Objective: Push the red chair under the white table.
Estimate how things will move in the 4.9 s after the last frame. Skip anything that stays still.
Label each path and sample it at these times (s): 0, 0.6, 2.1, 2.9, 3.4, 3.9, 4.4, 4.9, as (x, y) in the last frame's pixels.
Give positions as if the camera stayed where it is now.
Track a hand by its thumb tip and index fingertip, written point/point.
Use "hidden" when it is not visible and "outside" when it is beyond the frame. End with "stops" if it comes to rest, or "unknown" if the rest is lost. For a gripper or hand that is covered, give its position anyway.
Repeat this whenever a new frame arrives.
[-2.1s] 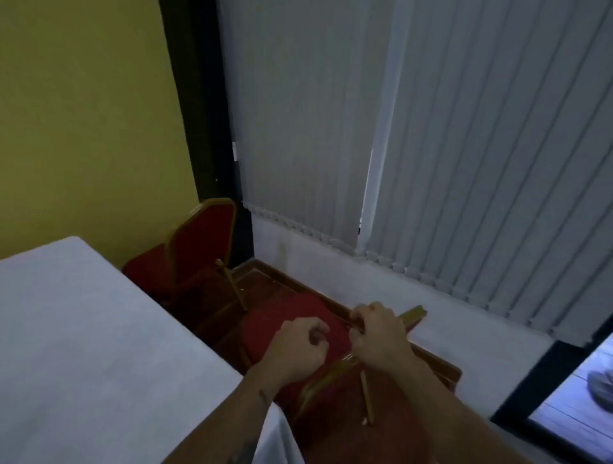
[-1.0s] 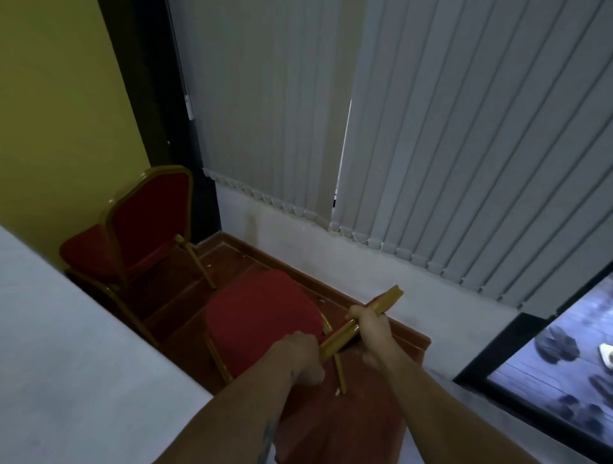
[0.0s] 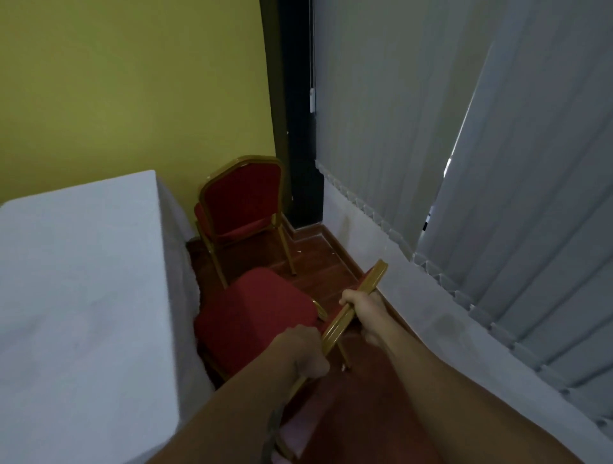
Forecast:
red chair with gold frame: (292, 323) (298, 301) (281, 280) (259, 272) (257, 270) (246, 253) stops
left hand: (324, 363)/(315, 352) (334, 326)/(321, 317) (344, 258)/(327, 264) (303, 249)/(289, 254) (296, 252)/(283, 256) (270, 159)/(264, 163) (241, 167)/(228, 160) (243, 171)/(241, 171)
right hand: (340, 306)/(343, 304) (339, 275)/(341, 275) (310, 231)/(305, 235) (271, 225)/(268, 226) (268, 211)/(265, 229) (288, 166)/(282, 159) (274, 165)/(264, 161) (282, 165)/(274, 166)

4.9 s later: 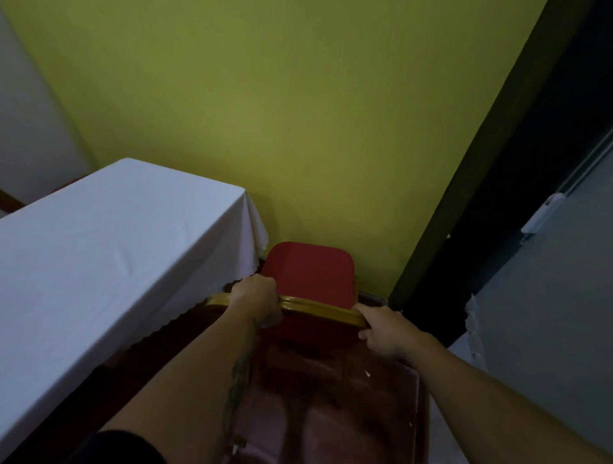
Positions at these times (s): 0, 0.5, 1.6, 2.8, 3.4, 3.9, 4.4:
red chair with gold frame: (306, 311) (339, 324) (316, 349) (256, 331) (241, 318) (232, 305) (229, 310)
left hand: (264, 312)/(265, 307) (354, 356)/(341, 340) (318, 428)/(318, 410) (312, 373)/(303, 357) (274, 345)/(270, 320) (251, 326)/(251, 307) (232, 337)/(228, 321)
right hand: (358, 332)/(346, 319) (440, 348)/(426, 326) (381, 372)/(404, 357) (324, 294)/(325, 285) (291, 275)/(299, 267) (269, 261)/(277, 252) (267, 258)/(291, 224)

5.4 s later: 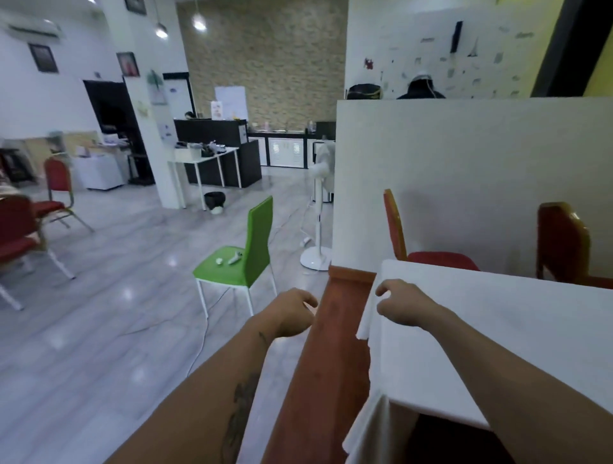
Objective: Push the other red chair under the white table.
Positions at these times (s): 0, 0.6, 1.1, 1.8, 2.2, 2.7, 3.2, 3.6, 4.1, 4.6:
red chair with white legs: (417, 251) (417, 251) (417, 251) (406, 241) (413, 248) (423, 258) (438, 278) (446, 291) (453, 301) (452, 312)
left hand: (306, 318)/(316, 310) (300, 237)/(307, 237) (343, 200)/(349, 198) (383, 186)/(381, 190) (393, 193)/(390, 190) (399, 197)/(400, 190) (415, 201)/(419, 191) (426, 208)/(430, 207) (429, 208)/(437, 209) (436, 207)/(443, 209)
right hand: (383, 306)/(375, 295) (352, 238)/(350, 236) (376, 207)/(379, 205) (389, 199)/(392, 200) (387, 207)/(394, 209) (391, 207)/(393, 210) (396, 213)/(403, 217) (403, 215)/(416, 220) (404, 212)/(409, 216) (408, 213)/(416, 219)

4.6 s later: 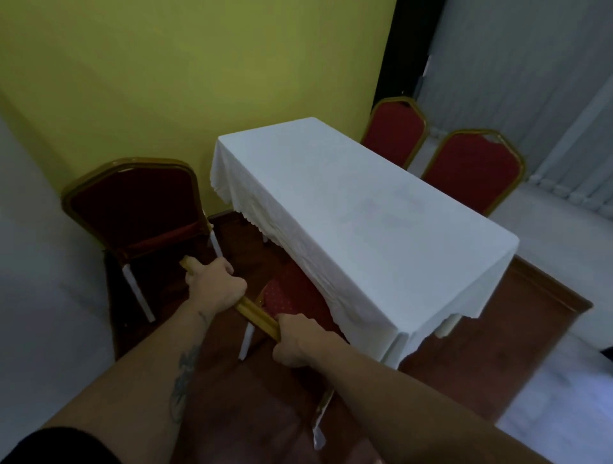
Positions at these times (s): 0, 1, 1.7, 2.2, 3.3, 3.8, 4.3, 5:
red chair with white legs: (278, 311) (278, 298) stops
red chair with white legs: (148, 218) (148, 218) (148, 218) (148, 218) (129, 192) (136, 198) (141, 206) (151, 218)
left hand: (235, 288)/(231, 276) (248, 254)/(212, 231) (215, 224)/(220, 230) (146, 178)/(153, 179) (111, 175)/(123, 177) (108, 180)/(120, 181) (71, 182)/(82, 174) (92, 197)/(65, 210)
right hand: (276, 347)/(276, 327) (273, 313)/(269, 287) (236, 255)/(240, 237) (197, 182)/(198, 177) (156, 174)/(155, 167) (158, 179)/(159, 174) (137, 201)/(153, 194) (145, 220)/(154, 215)

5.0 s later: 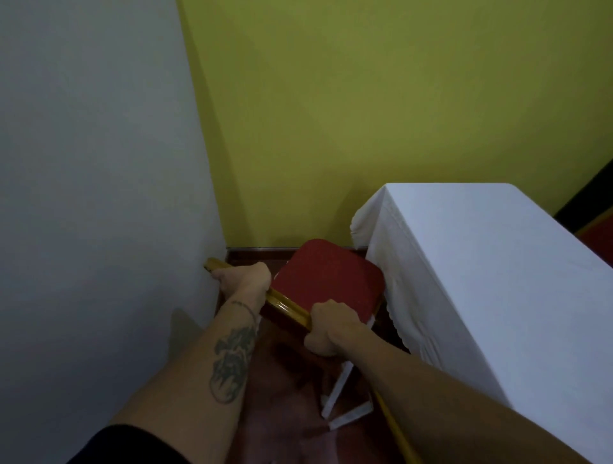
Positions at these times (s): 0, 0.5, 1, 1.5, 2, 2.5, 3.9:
red chair with white legs: (393, 430) (393, 430) (393, 430) (393, 430) hidden hidden (389, 393)
red chair with white legs: (302, 297) (287, 295) (302, 282) (336, 260) (350, 250) (350, 259) (370, 295)
left hand: (258, 272)/(225, 276) (230, 254)/(229, 248) (260, 231)/(262, 223) (313, 214)/(314, 215) (325, 197)/(326, 196) (330, 202)/(327, 201) (397, 327)/(380, 317)
right hand: (310, 336)/(317, 322) (234, 328)/(258, 320) (247, 298)/(277, 271) (303, 278)/(322, 254) (316, 259)/(336, 237) (319, 263)/(338, 255) (396, 410)/(413, 410)

